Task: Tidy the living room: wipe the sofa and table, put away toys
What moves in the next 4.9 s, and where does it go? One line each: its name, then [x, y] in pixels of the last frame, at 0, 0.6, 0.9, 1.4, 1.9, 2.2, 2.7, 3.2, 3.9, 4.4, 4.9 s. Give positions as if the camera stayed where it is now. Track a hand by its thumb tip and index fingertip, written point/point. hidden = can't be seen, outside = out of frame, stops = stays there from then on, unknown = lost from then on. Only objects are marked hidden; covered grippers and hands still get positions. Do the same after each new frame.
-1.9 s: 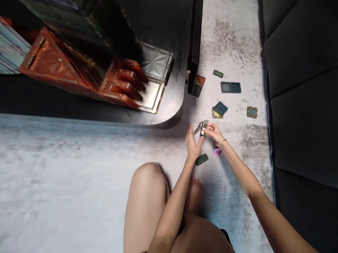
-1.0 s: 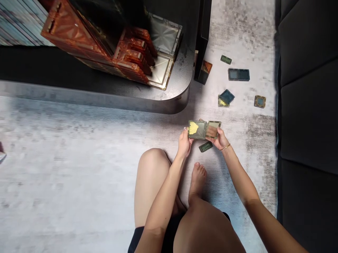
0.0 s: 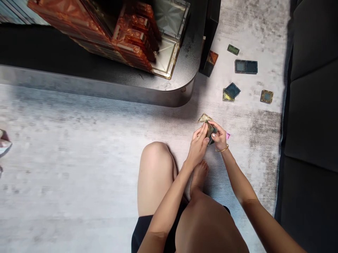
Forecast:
gray-green square magnetic tile: [210, 132] [217, 129] [213, 133] [222, 124] [231, 92] [228, 97] [219, 102] [213, 106] [218, 100] outside outside
olive square magnetic tile: [208, 134] [187, 127] [200, 136] hidden hidden hidden hidden hidden hidden hidden hidden
small stack of blue square tiles: [231, 91] [231, 91] [231, 91] [231, 91] [231, 91] [230, 94] [220, 103] [214, 108] [218, 102] outside [163, 1]
yellow deflated balloon: [206, 123] [209, 122] [205, 121] [206, 119] [217, 132] stops
left hand: [205, 136]/[207, 124] [180, 126]/[186, 129] [195, 133]/[198, 135] [205, 124]/[206, 120] [214, 125]/[217, 122] [212, 117]/[213, 116] [208, 114]/[203, 105] [203, 98]/[201, 92] [202, 106]/[206, 102] [171, 49]/[151, 11] [222, 59]/[234, 57]
right hand: [212, 133]/[209, 123] [225, 124]/[215, 119] [217, 129]/[211, 124] [225, 121]/[231, 114] [230, 87]/[234, 90] [227, 98]/[232, 88] [217, 106]/[221, 95] [212, 113]/[217, 104] [220, 101]/[226, 95] outside [219, 60]/[225, 51]

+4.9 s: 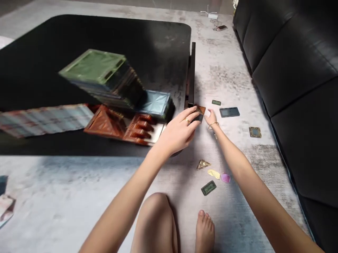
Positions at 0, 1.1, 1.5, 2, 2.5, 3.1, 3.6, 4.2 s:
orange triangular magnetic tiles: [201, 110] [200, 152] [199, 166] [198, 166] [198, 169] [210, 177] [203, 199] [196, 186]
yellow triangular magnetic tile: [203, 164] [203, 164] [203, 164] [203, 164] [201, 180] [199, 201] [193, 198] [194, 191]
dark square magnetic tile: hidden [202, 179] [204, 193] stops
left hand: [194, 130]/[203, 126] [204, 154]/[209, 151] [199, 174]/[193, 164] [196, 166]/[196, 163] unknown
right hand: [205, 113]/[207, 106] [198, 166]/[198, 156] [203, 174]/[204, 164] [201, 174]/[200, 162] [198, 175]/[201, 166] [206, 175]/[207, 174] [201, 196]/[199, 192] [197, 190]/[196, 177]

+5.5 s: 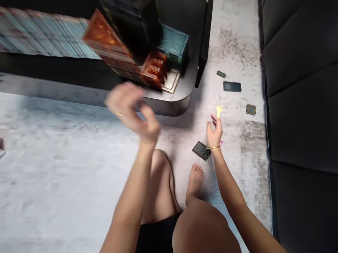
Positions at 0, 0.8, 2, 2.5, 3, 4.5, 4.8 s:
pink deflated balloon: [221, 143] [221, 132] stops
dark square magnetic tile: [200, 149] [202, 134] [205, 121] [206, 122] [202, 122] hidden hidden
green rectangular magnetic tile: [206, 155] [209, 138] [211, 125] [212, 126] hidden hidden [197, 138]
dark blue magnetic tiles: [232, 86] [232, 86] [224, 89] [225, 108] [204, 120] hidden hidden
yellow-framed blue square tile: [251, 110] [251, 110] [231, 89] [222, 111] [203, 122] [168, 16] [168, 16]
left hand: [146, 103]/[160, 96] [210, 141]/[205, 130] [211, 128]/[209, 118] [206, 124]/[201, 116] [195, 122]/[195, 119] [212, 130]/[208, 113] [211, 130]/[208, 113]
right hand: [208, 123]/[209, 115] [225, 129]/[225, 125] [227, 93]/[234, 87] [224, 111]/[224, 110] [202, 128]/[205, 115] [218, 75]/[222, 68] [216, 73]/[217, 72]

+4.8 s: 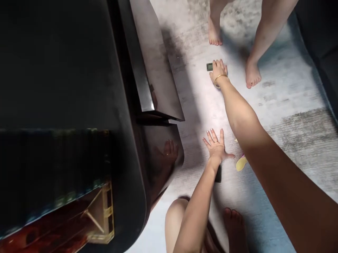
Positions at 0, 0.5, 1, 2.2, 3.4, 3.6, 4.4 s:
yellow deflated balloon: [241, 163] [241, 163] [223, 184] outside [65, 114] hidden hidden
yellow deflated balloon: [242, 135] [246, 139] [255, 186] hidden hidden hidden hidden
pink deflated balloon: [250, 157] [250, 157] hidden outside hidden [111, 103] hidden
green rectangular magnetic tile: [218, 174] [218, 174] [223, 182] outside outside stops
green rectangular magnetic tile: [211, 67] [230, 109] [255, 166] hidden outside stops
black table drawer: [153, 63] [153, 63] [153, 63] [153, 63] [153, 63] [142, 25] [165, 41]
left hand: [233, 156]/[220, 130] [234, 158]/[221, 140] [228, 190]/[223, 181] outside unknown
right hand: [208, 67]/[210, 63] [239, 121]/[245, 115] [246, 167]/[253, 166] unknown

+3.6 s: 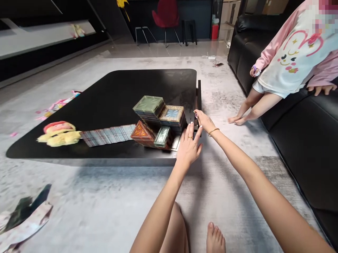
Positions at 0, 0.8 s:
right hand: [196, 117]/[191, 112] [210, 108]/[201, 109]

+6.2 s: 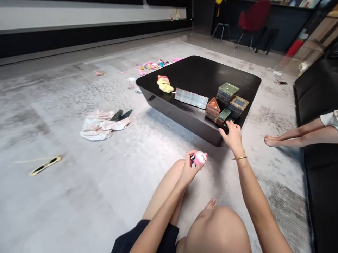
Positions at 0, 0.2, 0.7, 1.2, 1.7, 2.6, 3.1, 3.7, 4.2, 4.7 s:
pink toy car: [199, 159] [202, 140] [234, 119] [215, 98] [200, 108] [98, 109] [97, 111] [106, 107] [109, 108] [111, 110]
pink and white garment: [101, 125] [101, 125] [101, 125] [101, 125] [101, 125] [101, 125] [95, 128] [89, 103] [83, 75] hidden
left hand: [202, 163]/[196, 153] [211, 149]/[201, 133] [208, 122]/[200, 108] [193, 102]/[184, 92] [123, 183]/[117, 183] [104, 184]/[107, 184] [96, 127]/[89, 127] unknown
right hand: [218, 127]/[224, 121] [218, 131]/[218, 123] [238, 114]/[236, 113] [219, 93]/[216, 94] [194, 110]/[202, 103] [98, 107]/[106, 114] [91, 113]/[99, 114] [102, 107]/[108, 113] [72, 65]/[82, 70] [112, 81]/[117, 81]

